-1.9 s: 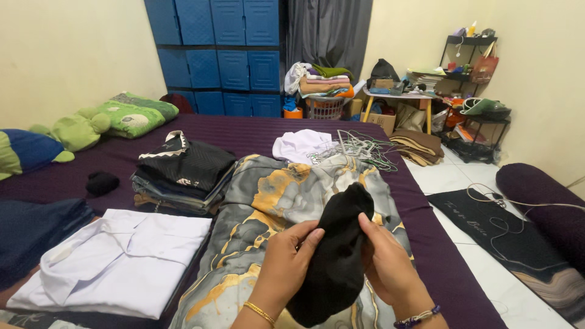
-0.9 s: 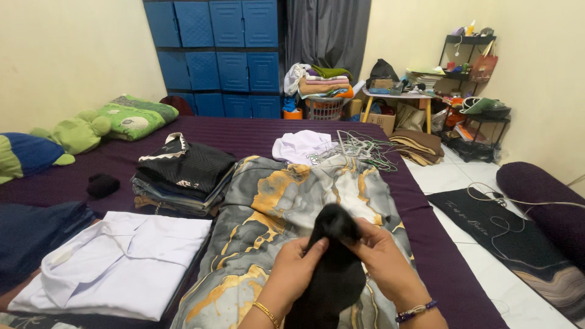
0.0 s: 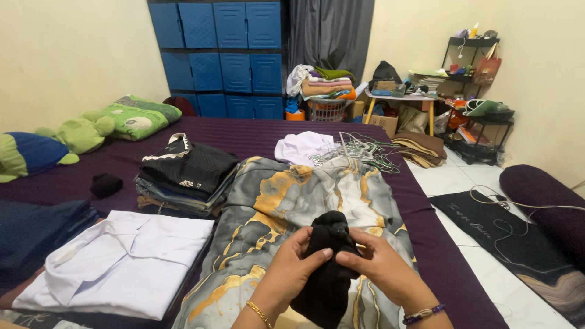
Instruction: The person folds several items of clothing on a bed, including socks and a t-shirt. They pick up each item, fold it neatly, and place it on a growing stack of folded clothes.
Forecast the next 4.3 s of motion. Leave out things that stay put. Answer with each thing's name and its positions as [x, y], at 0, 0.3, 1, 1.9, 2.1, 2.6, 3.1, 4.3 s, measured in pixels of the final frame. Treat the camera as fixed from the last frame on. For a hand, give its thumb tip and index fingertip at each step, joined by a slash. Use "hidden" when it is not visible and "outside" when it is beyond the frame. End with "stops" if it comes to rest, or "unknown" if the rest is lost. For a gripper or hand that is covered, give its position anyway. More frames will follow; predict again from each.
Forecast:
black pair of socks: [327, 267] [329, 270] [321, 268] [325, 248] [332, 238] [328, 228] [322, 228] [319, 244]
left hand: [330, 252]/[332, 235] [333, 255]/[332, 240] [319, 250]/[317, 234] [313, 245]/[314, 224] [312, 249]/[306, 219] [324, 240]/[313, 231] [308, 240]/[314, 217] [296, 238]/[296, 235]
right hand: [340, 253]/[333, 236] [347, 238]/[339, 225] [335, 262]/[332, 234] [338, 249]/[344, 240] [345, 243]/[353, 215] [336, 233]/[339, 216] [334, 242]/[343, 197] [323, 257]/[321, 230]

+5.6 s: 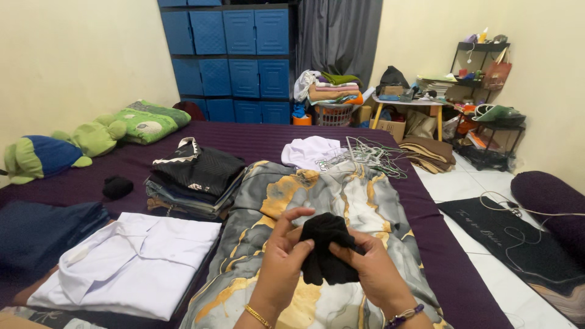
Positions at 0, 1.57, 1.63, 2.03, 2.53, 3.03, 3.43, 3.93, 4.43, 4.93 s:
black pair of socks: [326, 247] [322, 219] [313, 218] [261, 224] [160, 261] [111, 191] stops
left hand: [314, 243]/[312, 213] [317, 239]/[302, 223] [302, 234]/[292, 221] [232, 231]/[230, 224] [119, 289]/[113, 292] [145, 298]/[139, 298] [152, 291]/[142, 289] [267, 227]/[259, 215] [484, 276]/[479, 265] outside
right hand: [335, 249]/[329, 243] [329, 255]/[326, 238] [325, 255]/[320, 238] [254, 226]/[261, 210] [158, 246]/[155, 251] [142, 233]/[139, 235] [194, 217]/[188, 216] [500, 168]/[481, 165] outside outside

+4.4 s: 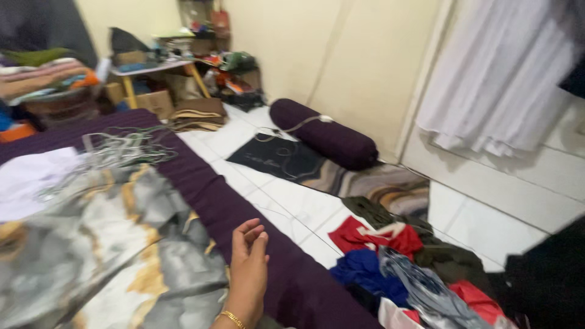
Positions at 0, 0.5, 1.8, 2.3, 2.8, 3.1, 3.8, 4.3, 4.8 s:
black and yellow t-shirt: [364, 300] [364, 300] [388, 244] [199, 269] outside outside outside outside outside
left hand: [262, 234]/[258, 223] [361, 259]/[360, 251] [388, 282]/[378, 249] [136, 300]/[137, 261] unknown
right hand: [511, 154]/[491, 149] [509, 179]/[501, 178] [422, 229]/[415, 236] [298, 220]/[275, 235] [146, 164]/[129, 183] [106, 174]/[101, 160] [92, 288]/[98, 287] [68, 318]/[71, 304] outside

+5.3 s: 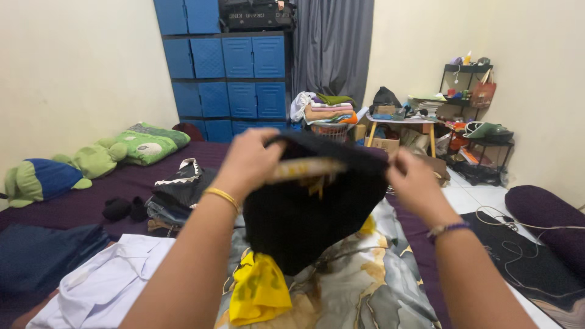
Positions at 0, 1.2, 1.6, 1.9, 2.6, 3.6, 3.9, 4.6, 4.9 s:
black and yellow t-shirt: [306, 206] [316, 258] [306, 247] [320, 248] [321, 259] [307, 263] [306, 272] [312, 275] [307, 259]
left hand: [284, 146]/[287, 145] [274, 196]/[294, 199] [274, 195]/[294, 195] [256, 201]/[257, 208] [321, 208]/[310, 213] [276, 197]/[276, 203] [289, 207]/[298, 211] [278, 220]/[292, 220] [256, 210]/[268, 215]
right hand: [385, 167]/[388, 163] [348, 250]/[347, 221] [327, 233]/[329, 231] [402, 168]/[378, 177] [338, 212]/[331, 204] [325, 239]/[337, 226] [334, 240]/[330, 228] [334, 257]/[325, 243] [388, 202]/[380, 201]

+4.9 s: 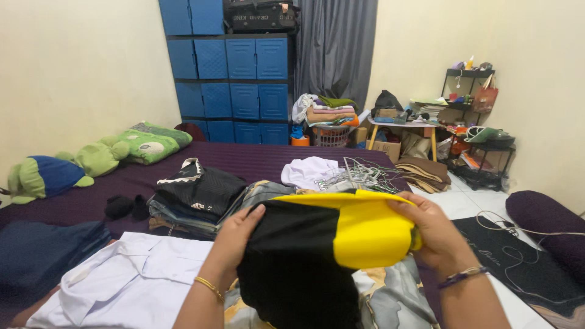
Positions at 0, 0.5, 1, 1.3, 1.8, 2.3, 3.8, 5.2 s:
black and yellow t-shirt: [311, 256] [309, 259] [310, 262] [336, 248] [339, 235] [317, 206] [348, 247] [331, 244]
left hand: [260, 207]/[271, 212] [233, 199]/[246, 198] [289, 194]/[297, 190] [312, 229]/[305, 226] [327, 159]/[325, 145] [268, 136]/[270, 137] [315, 202]/[325, 221] [231, 175]/[233, 184]
right hand: [391, 201]/[384, 199] [388, 217]/[383, 207] [328, 258]/[331, 238] [442, 143]/[430, 152] [393, 163]/[376, 161] [390, 172]/[381, 170] [392, 176]/[392, 160] [452, 155]/[435, 154]

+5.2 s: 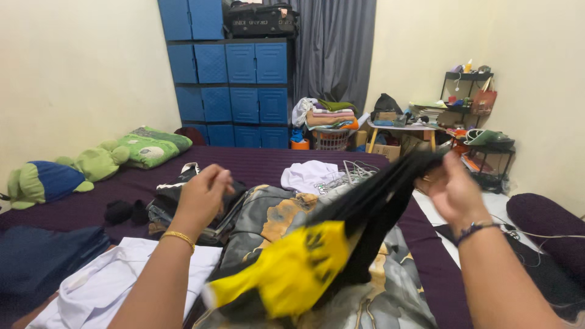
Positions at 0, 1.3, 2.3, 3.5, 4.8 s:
black and yellow t-shirt: [329, 247] [289, 172] [254, 212] [293, 243] [301, 256]
left hand: [230, 179]/[232, 187] [159, 82]/[178, 81] [154, 139]/[165, 138] [194, 183]/[195, 191] [202, 264]/[200, 271]
right hand: [448, 158]/[431, 157] [507, 105]/[531, 88] [374, 201]/[369, 200] [403, 196]/[388, 184] [408, 277]/[404, 275]

